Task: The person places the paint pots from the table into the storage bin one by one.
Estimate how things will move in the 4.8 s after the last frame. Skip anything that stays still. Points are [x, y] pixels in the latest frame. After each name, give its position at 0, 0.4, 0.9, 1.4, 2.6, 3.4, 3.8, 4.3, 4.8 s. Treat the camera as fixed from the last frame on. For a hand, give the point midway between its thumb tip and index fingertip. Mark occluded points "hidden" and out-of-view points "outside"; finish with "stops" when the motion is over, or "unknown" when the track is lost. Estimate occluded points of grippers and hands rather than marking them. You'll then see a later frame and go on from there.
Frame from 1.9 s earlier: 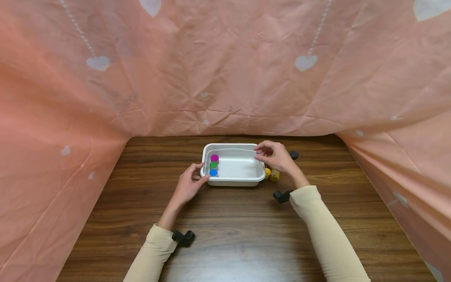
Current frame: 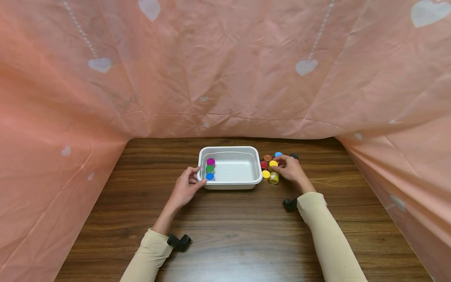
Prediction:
yellow paint pot: [273, 165] [274, 161] [272, 157] [267, 151] [255, 147] [245, 150] [237, 150] [226, 153] [221, 157]
right hand: [277, 164] [279, 160] [277, 155] [274, 149] [259, 146] [244, 148] [237, 149] [228, 152] [225, 156]

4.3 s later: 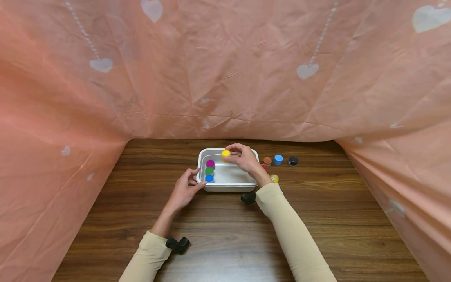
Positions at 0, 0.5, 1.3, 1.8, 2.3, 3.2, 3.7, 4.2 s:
yellow paint pot: [226, 155] [222, 158] [220, 163] stops
right hand: [229, 154] [225, 157] [223, 163] [225, 164] [225, 164] [227, 158] [242, 151] [278, 142]

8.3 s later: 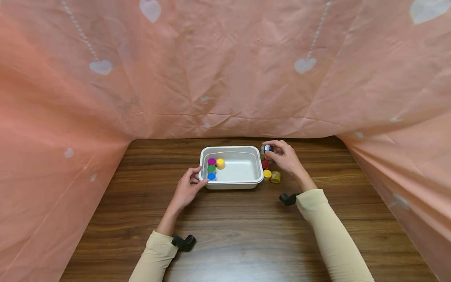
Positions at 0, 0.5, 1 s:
black paint pot: [267, 149] [254, 151] [242, 156]
right hand: [268, 148] [254, 150] [243, 155]

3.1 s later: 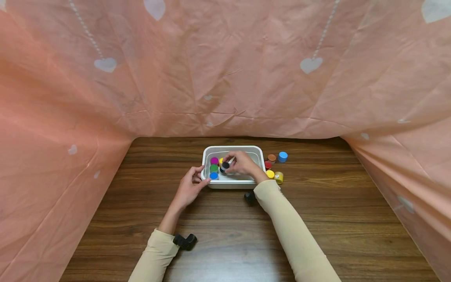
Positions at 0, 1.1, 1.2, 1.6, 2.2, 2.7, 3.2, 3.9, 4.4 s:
right hand: [228, 168] [227, 170] [227, 170] [227, 169] [228, 168] [242, 157] [267, 148] [283, 152] [287, 153]

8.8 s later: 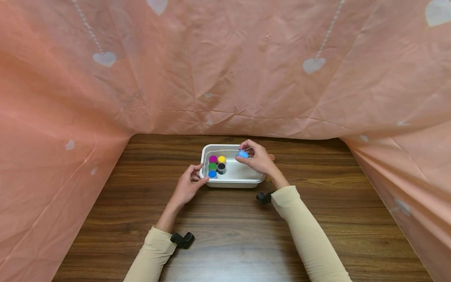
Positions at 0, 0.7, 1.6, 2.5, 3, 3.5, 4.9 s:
light blue paint pot: [242, 155] [230, 164] [224, 173] stops
right hand: [242, 155] [231, 165] [226, 174] [225, 176] [225, 176] [226, 174] [279, 170]

